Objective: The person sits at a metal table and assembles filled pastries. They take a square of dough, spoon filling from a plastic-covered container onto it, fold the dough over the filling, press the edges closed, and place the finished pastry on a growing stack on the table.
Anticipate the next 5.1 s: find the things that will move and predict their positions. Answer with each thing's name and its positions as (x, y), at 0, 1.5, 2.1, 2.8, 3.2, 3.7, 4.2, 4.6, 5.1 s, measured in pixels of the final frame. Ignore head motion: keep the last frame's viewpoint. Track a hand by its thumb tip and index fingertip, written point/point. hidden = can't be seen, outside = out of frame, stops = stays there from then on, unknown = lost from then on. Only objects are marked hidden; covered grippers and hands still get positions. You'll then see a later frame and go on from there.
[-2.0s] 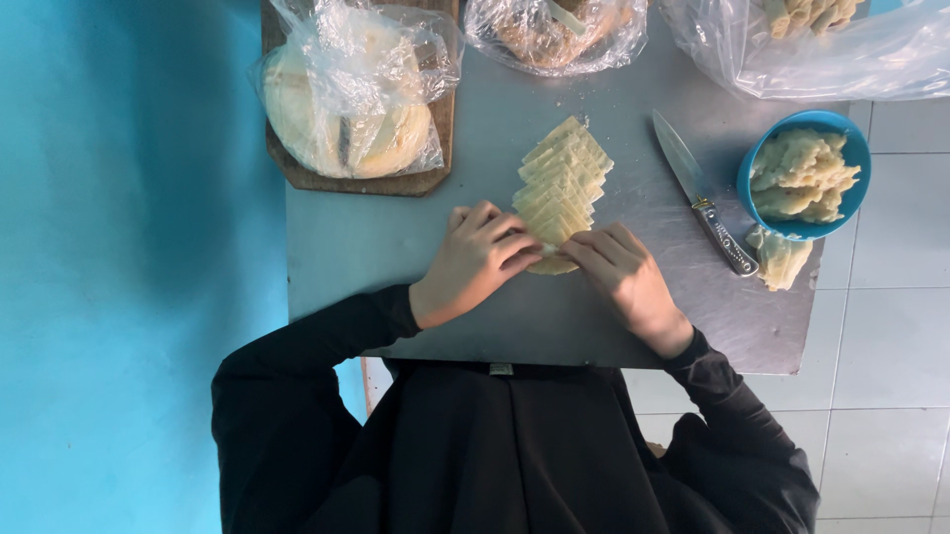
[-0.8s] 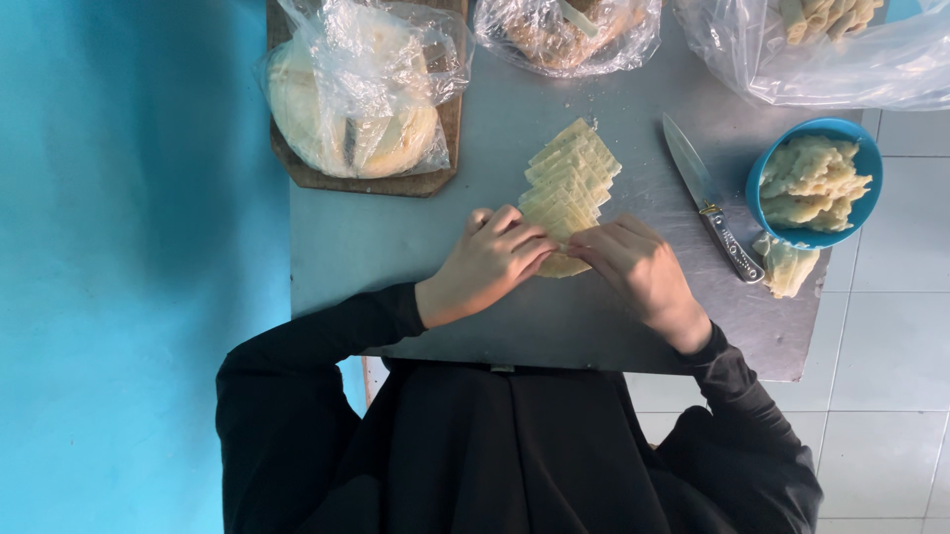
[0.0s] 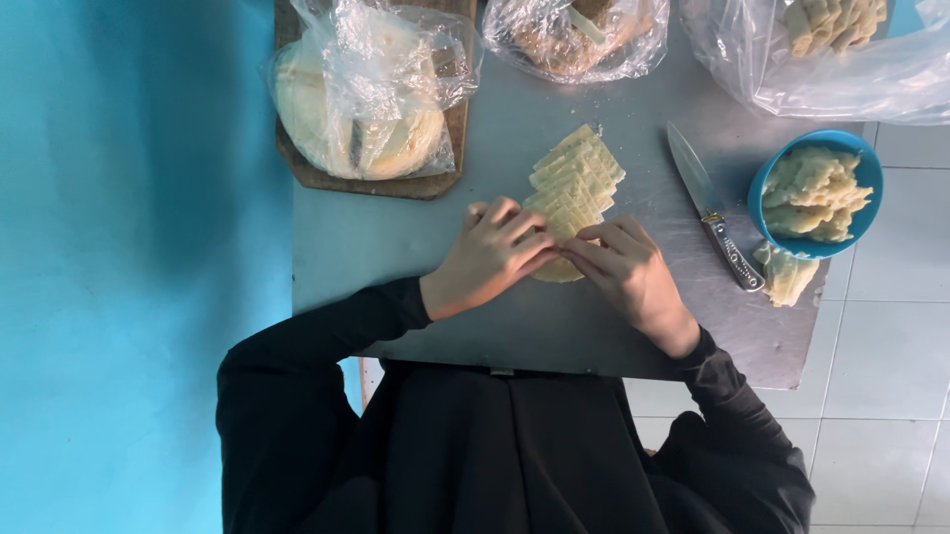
kitchen knife with patterned handle: (714, 214) (714, 214) (714, 214) (714, 214) (714, 214) (714, 214) (698, 215) (650, 107) outside
thin dough wrapper pastry: (558, 245) (564, 230) (566, 215) (568, 199) (793, 69) hidden hidden hidden hidden
left hand: (554, 257)/(549, 243) (552, 247)/(556, 222) (534, 264)/(530, 237) (503, 268)/(524, 258) (498, 268)/(520, 258) (501, 270)/(529, 258) (499, 261)/(527, 254) (512, 259)/(530, 255) (528, 267)/(533, 258)
right hand: (569, 259)/(565, 241) (579, 237)/(577, 221) (586, 229)/(581, 207) (577, 213)/(580, 190) (785, 88)/(801, 64) (726, 245)/(742, 231) (703, 265)/(723, 256) (676, 205)/(695, 156) (449, 5)/outside

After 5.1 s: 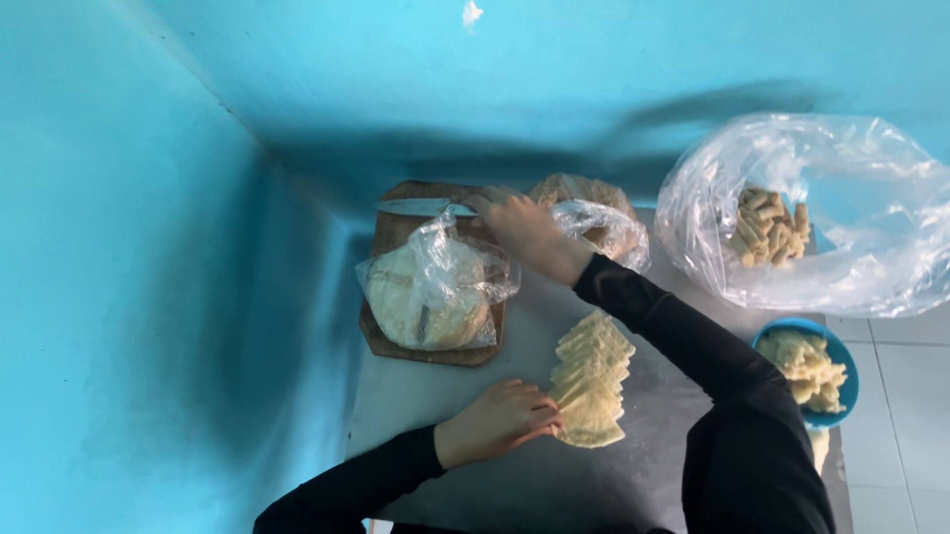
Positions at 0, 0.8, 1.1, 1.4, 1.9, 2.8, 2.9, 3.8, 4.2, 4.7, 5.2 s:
kitchen knife with patterned handle: (445, 208) (423, 228) stops
small pale plastic spoon: hidden hidden hidden (587, 222) (583, 218) (624, 232) (634, 248) (607, 411) stops
left hand: (551, 437)/(556, 428) (551, 427)/(553, 417) (549, 421)/(550, 412) (545, 416)/(549, 408) (548, 417)/(549, 411) (545, 419)/(547, 411) (545, 420)/(546, 410) (554, 410)/(549, 403) (555, 410)/(548, 402) (554, 415)/(551, 406) (553, 426)/(558, 405)
right hand: (483, 229)/(484, 212) (599, 234)/(588, 203) (589, 259)/(597, 228) (583, 209)/(584, 198) (588, 211)/(578, 211) (663, 231)/(645, 225) (678, 246)/(660, 239) (646, 428)/(635, 420) (629, 447)/(624, 436) (642, 438)/(634, 429) (648, 438)/(641, 434)

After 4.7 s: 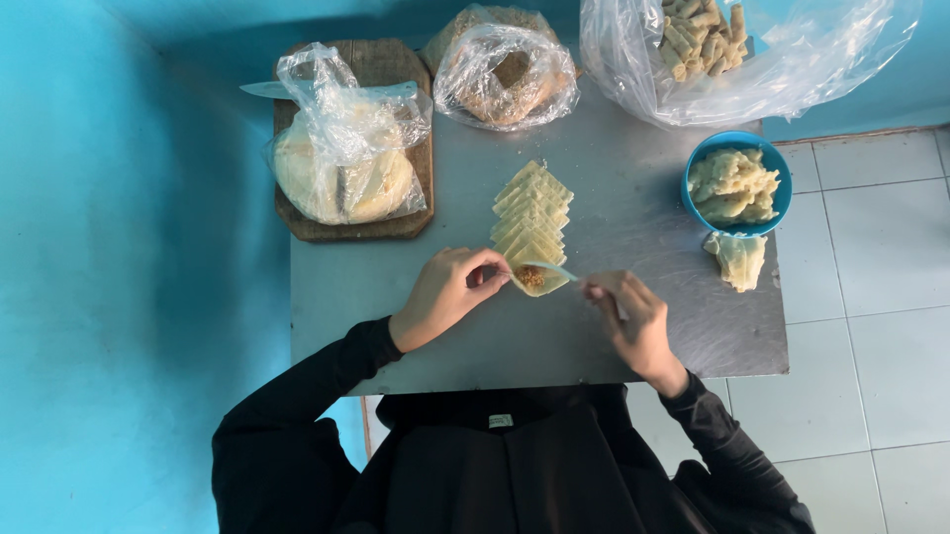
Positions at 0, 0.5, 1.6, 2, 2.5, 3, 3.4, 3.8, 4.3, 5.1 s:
small pale plastic spoon: (560, 270) (559, 272) (536, 76) (515, 84) stops
left hand: (508, 280)/(503, 272) (508, 290)/(509, 269) (514, 286)/(508, 276) (511, 289)/(515, 274) (511, 292)/(525, 276) (513, 298)/(529, 279) (505, 298)/(525, 281) (503, 297)/(521, 282) (507, 295)/(523, 281) (528, 306)/(516, 287)
right hand: (597, 289)/(589, 282) (603, 290)/(595, 285) (551, 101)/(552, 74) (566, 212)/(561, 195) (578, 289)/(569, 275) (569, 287)/(552, 264) (546, 288)/(545, 266) (557, 301)/(536, 276) (562, 303)/(541, 276) (556, 294)/(549, 276)

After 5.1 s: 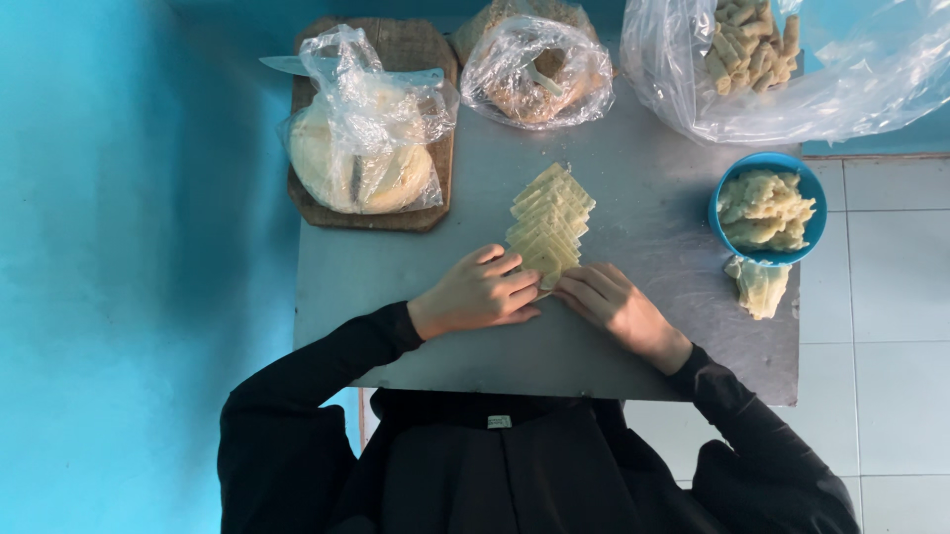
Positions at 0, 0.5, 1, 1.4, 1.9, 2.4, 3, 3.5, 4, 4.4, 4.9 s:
left hand: (534, 310)/(524, 289) (534, 293)/(537, 276) (526, 301)/(523, 288) (527, 298)/(525, 289) (527, 286)/(518, 278) (528, 289)/(523, 277) (527, 280)/(515, 274) stops
right hand: (564, 301)/(558, 282) (558, 297)/(556, 280) (577, 308)/(554, 283) (568, 306)/(554, 284) (560, 289)/(561, 278) (556, 287)/(572, 280) (564, 287)/(562, 273) (564, 281)/(571, 273) (562, 286)/(560, 272) (571, 299)/(537, 279) (576, 299)/(557, 286)

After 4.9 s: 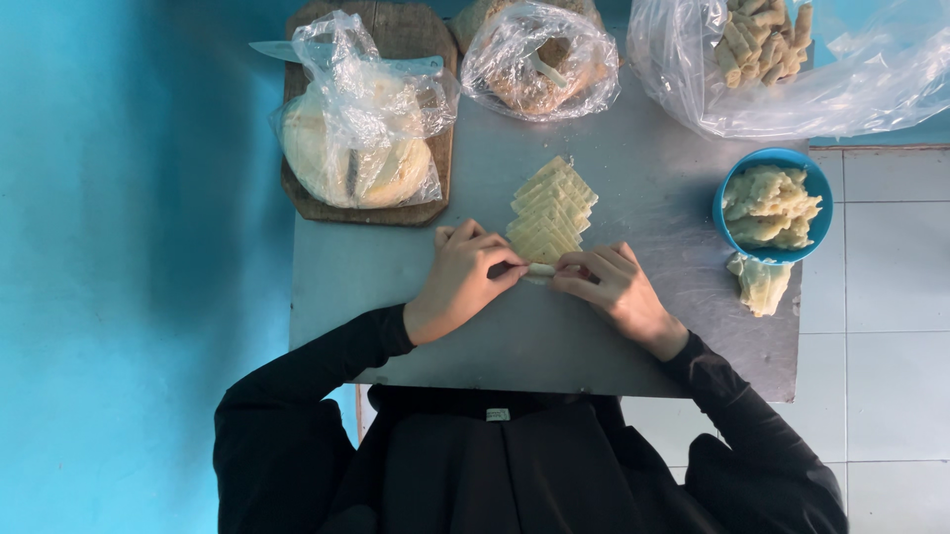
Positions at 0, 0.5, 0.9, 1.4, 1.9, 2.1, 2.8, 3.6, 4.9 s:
thin dough wrapper pastry: (540, 270) (541, 268) (544, 267) (544, 261) (544, 255) (549, 251) (558, 234) (567, 205) hidden
left hand: (524, 272)/(518, 266) (519, 269)/(521, 249) (532, 284)/(533, 260) (538, 270)/(535, 258) (529, 261)/(536, 254) (537, 261)/(541, 242) (534, 264)/(538, 233) (494, 294)/(512, 274) (519, 284)/(525, 266)
right hand: (574, 292)/(555, 280) (561, 271)/(557, 259) (554, 283)/(559, 264) (558, 274)/(561, 261) (556, 269)/(555, 255) (555, 269)/(558, 252) (572, 251)/(570, 223) (576, 214)/(578, 202) (582, 123)/(590, 78)

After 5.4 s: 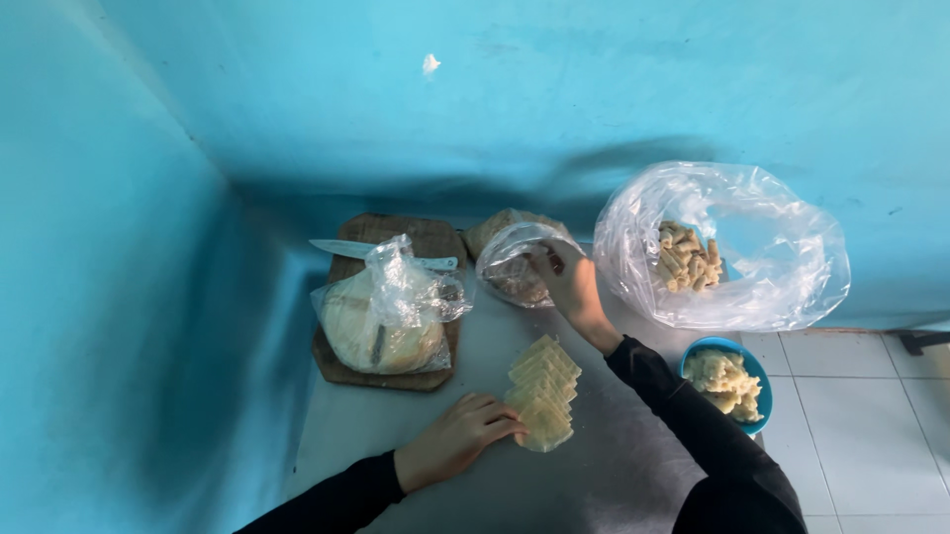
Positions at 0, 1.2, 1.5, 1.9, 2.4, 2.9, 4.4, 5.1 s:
small pale plastic spoon: (537, 254) (560, 257) (551, 265) (562, 262) (569, 378) (553, 414) (542, 265) (525, 270)
left hand: (496, 440)/(519, 433) (501, 434)/(511, 424) (499, 432)/(509, 422) (498, 433)/(508, 425) (497, 433)/(501, 422) (506, 426)/(504, 416) (508, 431)/(511, 419) (514, 426)/(519, 406)
right hand: (536, 253)/(534, 247) (589, 259)/(578, 252) (578, 266)/(566, 260) (597, 265)/(585, 258) (615, 378)/(598, 373) (596, 428)/(587, 421) (544, 282)/(547, 254) (567, 436)/(563, 422)

